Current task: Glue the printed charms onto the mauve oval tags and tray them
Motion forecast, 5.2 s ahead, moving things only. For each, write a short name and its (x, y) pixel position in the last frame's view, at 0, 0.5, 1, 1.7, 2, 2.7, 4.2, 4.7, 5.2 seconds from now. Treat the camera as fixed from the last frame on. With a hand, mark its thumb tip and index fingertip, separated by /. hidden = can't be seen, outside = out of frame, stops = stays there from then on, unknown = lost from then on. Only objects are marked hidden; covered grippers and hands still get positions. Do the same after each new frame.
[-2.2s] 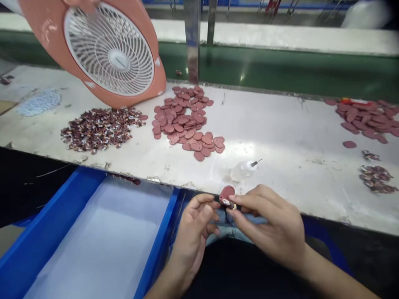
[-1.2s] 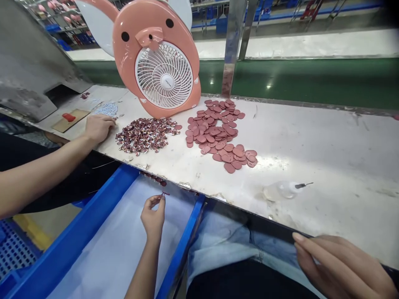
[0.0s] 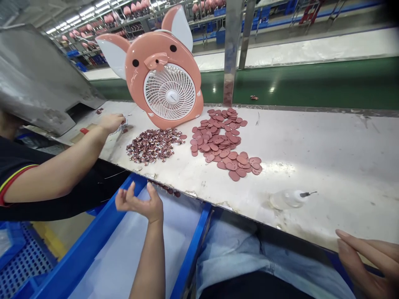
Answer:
handful of printed charms: hidden hidden hidden hidden (147, 140) (328, 137) (338, 199) stops
small printed charm: (254, 97) (254, 97) (254, 97) (254, 97) (254, 97) (254, 97) (254, 97) (312, 64) (255, 91)
left hand: (149, 182)/(132, 180) (169, 147)/(161, 142) (166, 144)/(161, 140) (167, 141)/(163, 141) (156, 135)/(156, 141) (345, 98)/(384, 108) (348, 275)/outside unknown

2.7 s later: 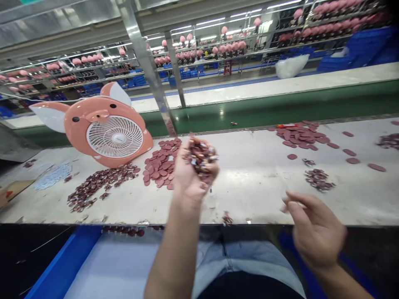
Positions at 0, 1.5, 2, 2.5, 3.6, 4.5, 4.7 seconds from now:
clear glue bottle with needle tip: (210, 198) (210, 198) (210, 198) (210, 198) (210, 198) (212, 199) (222, 199)
handful of printed charms: (201, 156) (244, 189) stops
small printed charm: (234, 124) (234, 124) (216, 113) (192, 128) hidden (141, 175) (141, 175)
pile of mauve oval tags: (162, 164) (162, 164) (162, 164) (162, 164) (171, 174) stops
mauve oval tag: hidden hidden hidden hidden hidden (169, 200) (170, 220)
left hand: (197, 138)/(200, 144) (244, 238)/(256, 232) unknown
right hand: (284, 201)/(281, 192) (259, 136)/(260, 134) (212, 116)/(214, 113) (191, 135)/(192, 133) (171, 164)/(168, 158) (207, 209)/(207, 191) (204, 207)/(208, 201)

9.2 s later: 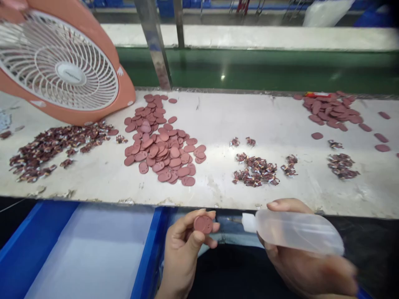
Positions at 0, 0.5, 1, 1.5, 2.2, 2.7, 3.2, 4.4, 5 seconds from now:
mauve oval tag: (203, 224) (192, 219) (182, 213) (206, 226) (208, 226) (215, 247) (217, 246) (217, 249) (217, 260)
small printed charm: hidden hidden (250, 176) (275, 201) outside (236, 239) (227, 242) (223, 256) (224, 263)

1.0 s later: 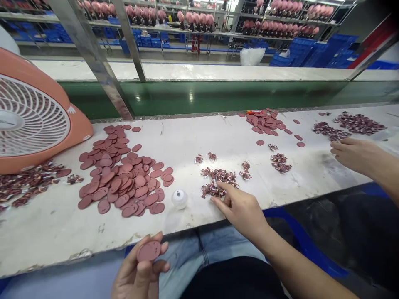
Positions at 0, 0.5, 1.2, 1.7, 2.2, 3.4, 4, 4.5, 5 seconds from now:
mauve oval tag: (149, 252) (173, 258) (178, 257) (183, 279) (184, 277) (186, 280) (184, 294) (185, 295) (180, 298)
small printed charm: (215, 191) (232, 211) outside (199, 262) (192, 269) (190, 286) (192, 294) outside outside
left hand: (151, 255)/(146, 240) (169, 257)/(173, 242) (173, 253)/(179, 243) (172, 272)/(192, 268) (176, 267)/(192, 280) (180, 269)/(197, 273) (182, 286)/(195, 279) (182, 283)/(197, 283) (173, 290)/(193, 287)
right hand: (217, 196)/(216, 188) (230, 210)/(227, 199) outside (200, 270)/(189, 264) (199, 272)/(188, 274) (200, 287)/(191, 295) unknown

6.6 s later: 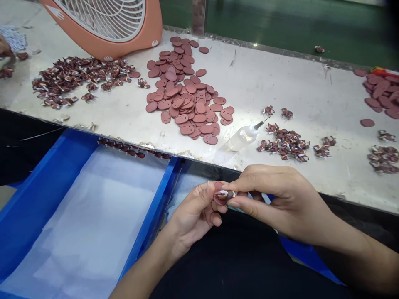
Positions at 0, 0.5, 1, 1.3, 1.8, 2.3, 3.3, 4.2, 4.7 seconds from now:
mauve oval tag: (220, 194) (218, 194) (207, 147) (177, 163) (97, 170) (127, 156) (117, 156) (119, 155) (126, 154)
small printed charm: (226, 194) (225, 195) (201, 171) (188, 173) (134, 170) hidden hidden hidden hidden
left hand: (215, 182)/(217, 199) (213, 181)/(216, 201) (204, 182)/(198, 179) (192, 171)/(192, 176) (134, 167)/(135, 171) (145, 160)/(142, 159) (139, 160)/(134, 158) (138, 159)/(132, 157) (145, 160)/(140, 157)
right hand: (231, 200)/(220, 193) (229, 198)/(221, 197) (215, 178)/(208, 168) (204, 181)/(192, 172) (220, 205)/(209, 207) (224, 192)/(219, 189) (231, 184)/(228, 184) (233, 181)/(228, 179) (236, 181)/(231, 179)

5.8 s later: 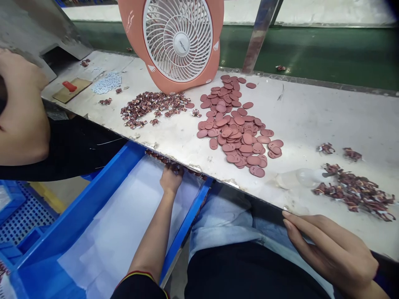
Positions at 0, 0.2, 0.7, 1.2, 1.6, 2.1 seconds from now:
left hand: (181, 169)/(176, 165) (183, 169)/(179, 165) (183, 167)/(179, 163) (175, 169)/(170, 167) (170, 170)/(167, 169) (267, 195)/(264, 172)
right hand: (286, 220)/(285, 217) (286, 220)/(285, 217) (287, 221)/(286, 217) (301, 218)/(302, 219) (310, 211)/(319, 209) (285, 182)/(294, 176)

